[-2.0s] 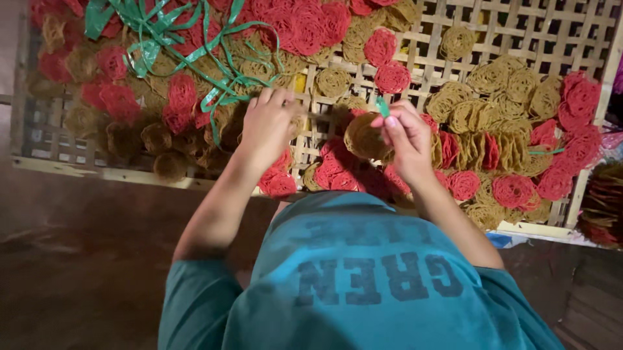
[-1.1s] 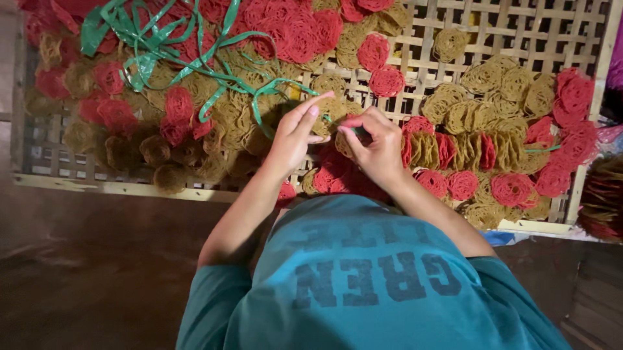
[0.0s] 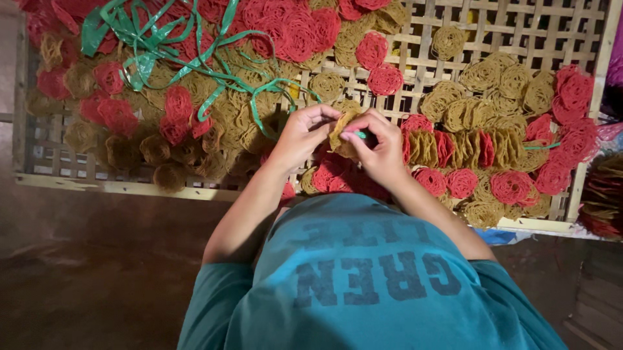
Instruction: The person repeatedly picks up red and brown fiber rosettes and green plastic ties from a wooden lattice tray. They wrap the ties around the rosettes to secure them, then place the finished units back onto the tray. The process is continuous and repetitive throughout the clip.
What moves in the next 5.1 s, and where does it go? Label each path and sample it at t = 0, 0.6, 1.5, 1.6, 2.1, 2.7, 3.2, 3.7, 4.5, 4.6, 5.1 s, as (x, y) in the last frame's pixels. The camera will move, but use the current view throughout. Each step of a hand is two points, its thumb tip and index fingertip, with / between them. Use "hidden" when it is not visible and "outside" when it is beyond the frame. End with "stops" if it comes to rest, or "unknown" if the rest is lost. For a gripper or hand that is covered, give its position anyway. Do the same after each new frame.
brown fiber rosette: (342, 130) (343, 141) (350, 143) (349, 143) (345, 141) (358, 129) hidden hidden hidden hidden hidden
red fiber rosette: hidden hidden hidden hidden hidden (308, 129) (326, 127) (330, 126) (326, 136) (326, 134) (328, 143)
left hand: (336, 126)/(342, 120) (341, 137)/(344, 131) (346, 141)/(344, 133) (342, 139)/(340, 133) (340, 118)/(338, 113) (312, 121)/(311, 111) (313, 121)/(330, 106) (325, 124)/(336, 101) (337, 142)/(339, 129) (340, 144)/(343, 129) (333, 135)/(330, 132)
right hand: (344, 134)/(350, 132) (347, 140)/(351, 121) (357, 149)/(363, 145) (357, 150)/(361, 145) (355, 127)/(348, 136) (376, 122)/(373, 119) (343, 138)/(343, 130) (343, 133)/(347, 129) (353, 133)/(350, 134) (351, 133)/(350, 134) (344, 139)/(344, 130)

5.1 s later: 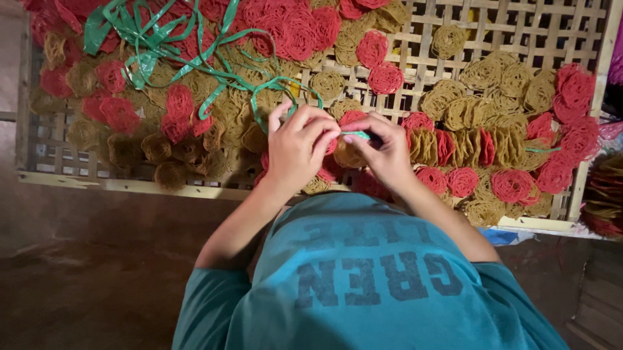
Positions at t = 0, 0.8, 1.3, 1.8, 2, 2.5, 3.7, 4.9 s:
red fiber rosette: (329, 142) (323, 141) (323, 136) (331, 133) (332, 132) (337, 126) (345, 145) hidden
left hand: (334, 134)/(332, 131) (334, 136)/(333, 135) (318, 131)/(322, 93) (324, 129)/(321, 88) (327, 126)/(321, 87) (332, 128)/(327, 87) (332, 129)/(332, 129) (309, 121)/(320, 105)

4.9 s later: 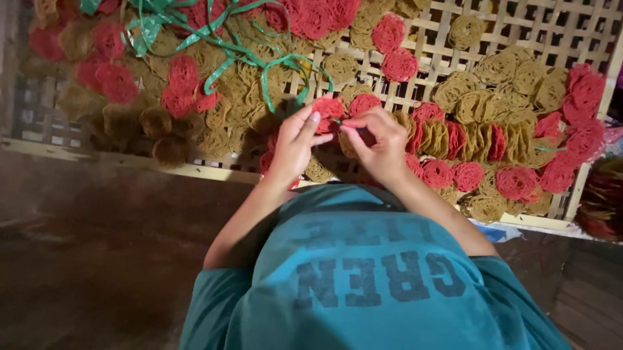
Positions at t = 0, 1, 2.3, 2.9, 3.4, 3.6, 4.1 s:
red fiber rosette: (327, 114) (355, 133) hidden hidden hidden hidden hidden
red fiber rosette: hidden hidden (333, 84) (340, 80) (348, 94) (355, 97) (347, 108)
left hand: (314, 114)/(326, 97) (337, 123)/(347, 117) (318, 88)/(331, 66) (329, 87)/(339, 61) (333, 104)/(342, 91) (341, 101)/(346, 95) (336, 117)/(345, 97)
right hand: (345, 128)/(349, 123) (372, 134)/(369, 121) (353, 100)/(358, 99) (349, 105)/(355, 102) (353, 103)/(359, 101) (365, 105)/(366, 93) (357, 108)/(354, 101)

